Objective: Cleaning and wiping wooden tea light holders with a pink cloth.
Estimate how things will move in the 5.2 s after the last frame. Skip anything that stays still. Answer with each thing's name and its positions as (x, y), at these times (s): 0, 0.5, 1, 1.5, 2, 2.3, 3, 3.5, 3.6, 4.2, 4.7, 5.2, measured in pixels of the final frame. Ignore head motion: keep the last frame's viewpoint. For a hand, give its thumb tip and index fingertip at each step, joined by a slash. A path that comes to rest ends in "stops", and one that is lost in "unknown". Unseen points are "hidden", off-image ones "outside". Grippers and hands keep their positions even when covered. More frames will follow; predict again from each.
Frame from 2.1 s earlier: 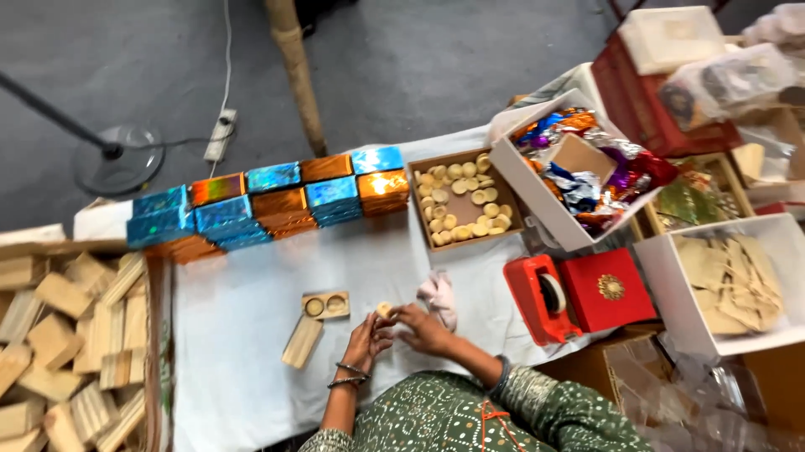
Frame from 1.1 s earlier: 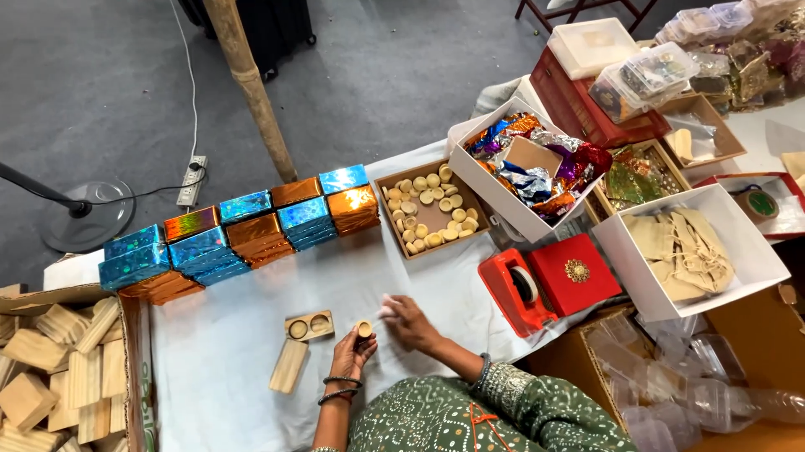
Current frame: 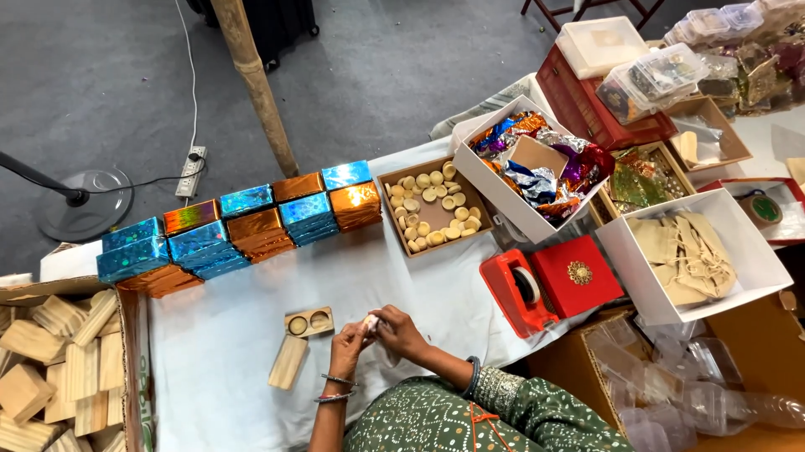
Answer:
pink cloth: (374, 324) (374, 319) (373, 321) (368, 311) (381, 320) (361, 313) (372, 336) (381, 331) (388, 324) (387, 330) (380, 294) (396, 287)
small round wooden cup: (369, 323) (370, 320) (369, 323) (356, 313) (352, 311) (350, 313) (345, 319) (330, 323) (310, 318) (291, 315) (275, 312) (275, 312)
left hand: (365, 325)/(374, 324) (365, 324)/(370, 317) (363, 324)/(369, 323) (353, 317)/(359, 306) (349, 315)/(350, 304) (365, 318)/(365, 318) (352, 321)/(347, 309) (329, 321)/(329, 322) (309, 314)/(309, 319) (300, 305)/(296, 305) (275, 344)/(270, 335) (297, 357)/(298, 355)
right hand: (375, 330)/(371, 314) (378, 321)/(371, 308) (378, 326)/(372, 312) (371, 319)/(369, 306) (376, 303)/(374, 295) (365, 317)/(359, 304) (359, 323)/(354, 318) (363, 314)/(376, 318) (372, 305)/(386, 310) (375, 318)/(378, 318) (373, 292)/(381, 288) (316, 320)/(310, 284)

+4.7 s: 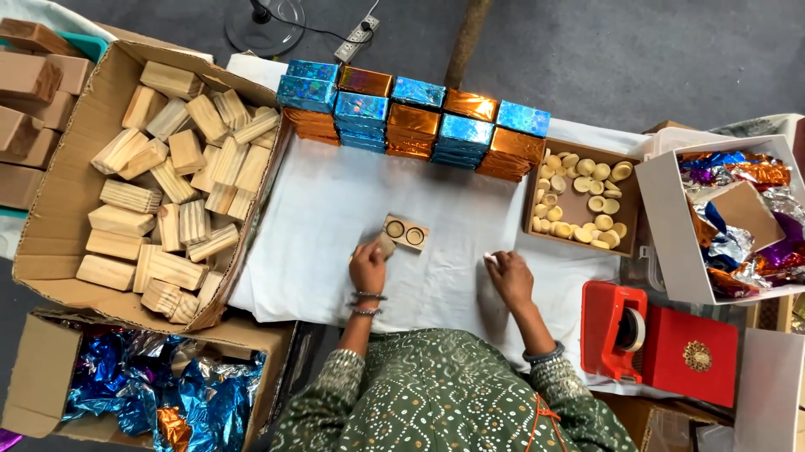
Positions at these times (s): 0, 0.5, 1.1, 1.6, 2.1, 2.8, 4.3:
pink cloth: (489, 266) (509, 269) (509, 269) (509, 269) (509, 269) (430, 242) (431, 244)
wooden tea light holder with swivel lid: (398, 236) (398, 236) (401, 237) (414, 241) (424, 252) (420, 248) (420, 247)
left hand: (378, 249)/(378, 240) (384, 270)/(385, 268) (381, 225)/(376, 216) (408, 257)/(402, 227) (411, 265)/(406, 235) (418, 263)/(412, 234) (414, 260)/(409, 231)
right hand: (486, 261)/(494, 261) (421, 253)/(435, 218) (426, 255)/(423, 225) (424, 257)/(424, 222) (440, 265)/(442, 233) (441, 255)/(434, 233) (434, 260)/(429, 234)

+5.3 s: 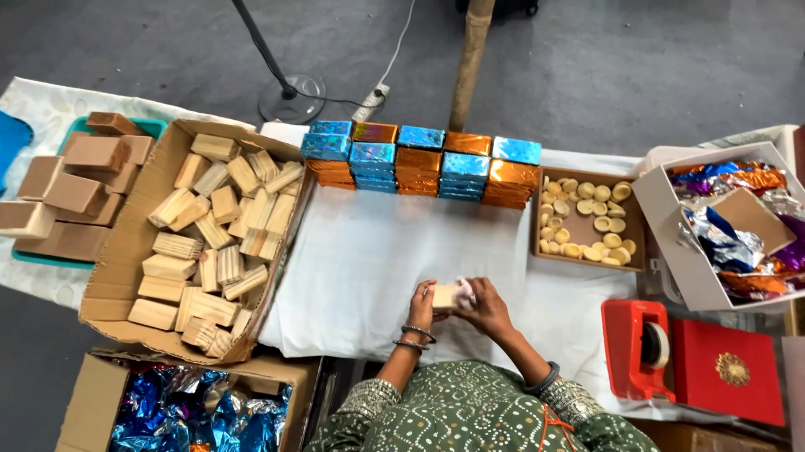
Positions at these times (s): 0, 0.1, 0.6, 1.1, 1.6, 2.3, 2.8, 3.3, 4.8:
pink cloth: (464, 293) (477, 286) (440, 322) (485, 296) (461, 320) (436, 278) (453, 314) (464, 289) (481, 281)
wooden tea light holder with swivel lid: (447, 296) (455, 289) (441, 273) (455, 292) (426, 300) (445, 313) (434, 294) (448, 319) (465, 275)
left hand: (432, 286)/(435, 282) (436, 287)/(439, 284) (429, 283)/(425, 277) (437, 294)/(435, 289) (413, 286)/(409, 278) (422, 286)/(439, 278) (417, 271)/(429, 272) (448, 285)/(464, 292) (457, 282)/(459, 270)
right hand: (450, 312)/(464, 281) (459, 303)/(478, 270) (452, 332)/(447, 303) (475, 285)/(472, 279) (459, 330)/(462, 317) (435, 288)/(437, 277) (457, 321)/(449, 305) (454, 285)/(447, 287) (469, 288)/(488, 263)

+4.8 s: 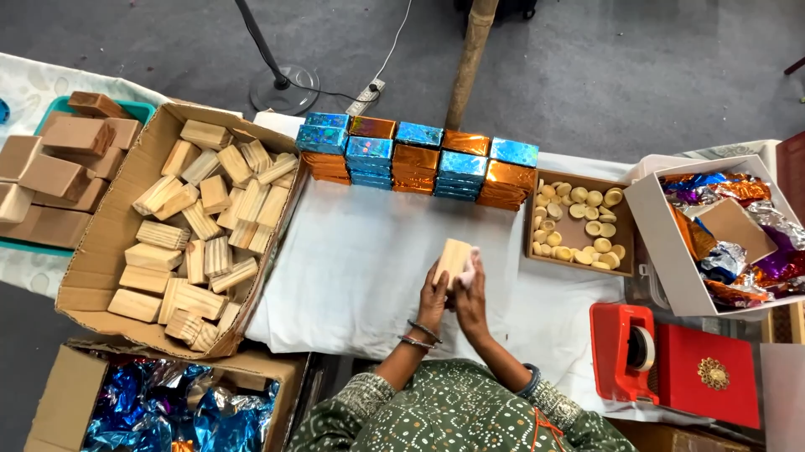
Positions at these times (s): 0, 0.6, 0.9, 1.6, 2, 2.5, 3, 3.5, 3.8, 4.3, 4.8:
pink cloth: (468, 270) (434, 284) (445, 258) (466, 299) (462, 290) (429, 304) (429, 295) (447, 279) (449, 310) (492, 283) (488, 271)
wooden tea light holder with swivel lid: (452, 264) (453, 267) (441, 288) (441, 283) (431, 289) (425, 280) (434, 319) (443, 324) (428, 292) (462, 291) (462, 292)
left hand: (444, 271)/(445, 259) (436, 280)/(439, 270) (440, 286)/(440, 271) (429, 276)/(426, 260) (411, 265)/(430, 267) (408, 267)/(425, 260) (413, 277)/(453, 286) (447, 294)/(447, 294) (414, 263)/(417, 268) (432, 269)/(445, 284) (447, 272)/(455, 288)
right hand: (456, 277)/(475, 253) (446, 296)/(438, 267) (444, 259)/(439, 252) (470, 278)/(462, 280) (456, 296)/(454, 283) (436, 315)/(429, 283) (430, 302)/(427, 278) (440, 273)/(435, 278) (439, 295)/(437, 290) (479, 277)/(473, 275) (475, 267)/(470, 263)

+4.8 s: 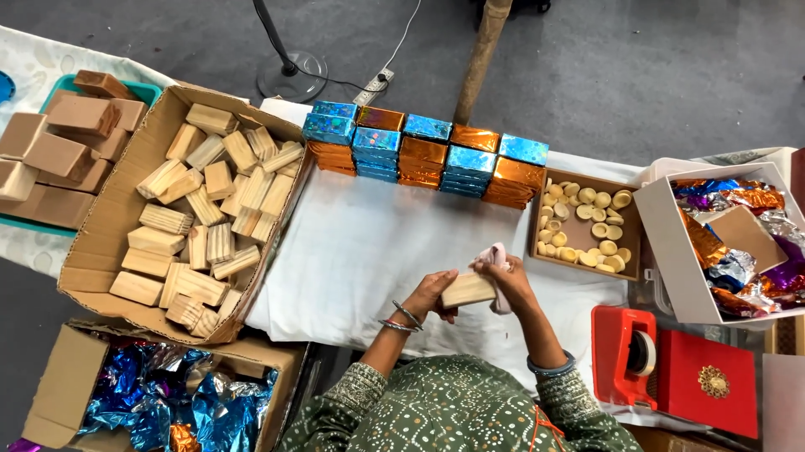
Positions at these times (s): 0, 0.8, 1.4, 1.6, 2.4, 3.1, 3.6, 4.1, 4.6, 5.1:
pink cloth: (494, 271) (448, 306) (452, 249) (415, 272) (426, 264) (458, 261) (460, 284) (438, 271) (437, 273) (472, 279)
wooden tea light holder with swivel lid: (467, 290) (445, 260) (432, 270) (440, 267) (426, 279) (434, 275) (438, 273) (430, 278) (420, 268) (433, 287)
left hand: (453, 269)/(460, 286) (431, 257)/(434, 272) (435, 287)/(423, 263) (421, 281)/(414, 267) (432, 288)/(418, 270) (435, 291)/(422, 268) (434, 292)/(422, 268) (436, 291)/(421, 267) (427, 268)/(421, 260) (440, 275)/(432, 269)
right hand: (481, 266)/(477, 262) (450, 315)/(446, 300) (444, 252)/(449, 241) (413, 276)/(418, 258) (424, 270)/(430, 260) (450, 263)/(461, 266) (454, 289)/(463, 285) (441, 288)/(433, 259) (423, 286)/(439, 270) (459, 286)/(463, 279)

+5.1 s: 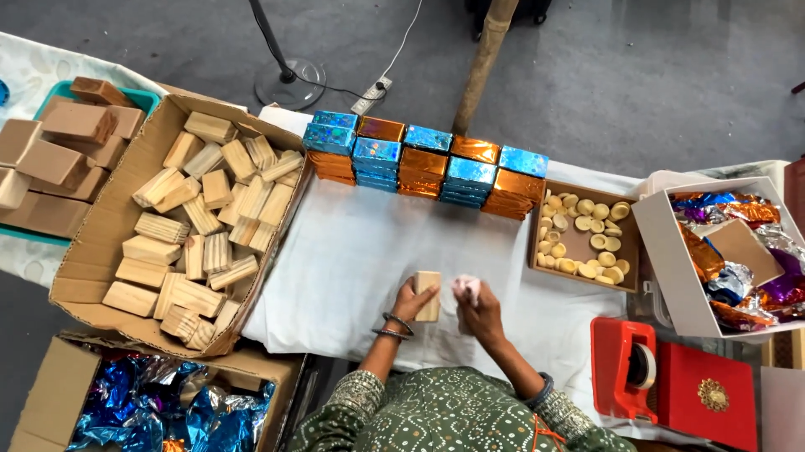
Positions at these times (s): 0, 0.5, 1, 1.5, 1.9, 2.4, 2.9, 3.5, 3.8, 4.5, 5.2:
pink cloth: (467, 289) (453, 278) (447, 309) (481, 290) (462, 275) (468, 284) (444, 312) (471, 291) (471, 262) (428, 278) (424, 288)
wooden tea light holder with swivel lid: (428, 296) (436, 317) (425, 290) (451, 299) (447, 292) (444, 278) (437, 277) (432, 281) (433, 283) (424, 291) (438, 276)
left hand: (434, 284)/(427, 278) (449, 309)/(442, 302) (407, 270)/(416, 272) (425, 281)/(438, 284) (442, 287)/(444, 288) (426, 288)/(429, 286) (428, 286)/(424, 279) (431, 302)/(413, 278) stops
right hand: (453, 296)/(457, 289) (442, 282)/(440, 281) (432, 307)/(439, 290) (470, 288)/(462, 285) (455, 283)/(468, 263) (453, 296)/(457, 273) (443, 317)/(440, 306) (472, 309)/(475, 282) (474, 270)/(475, 254) (442, 283)/(433, 269) (438, 291)/(427, 280)

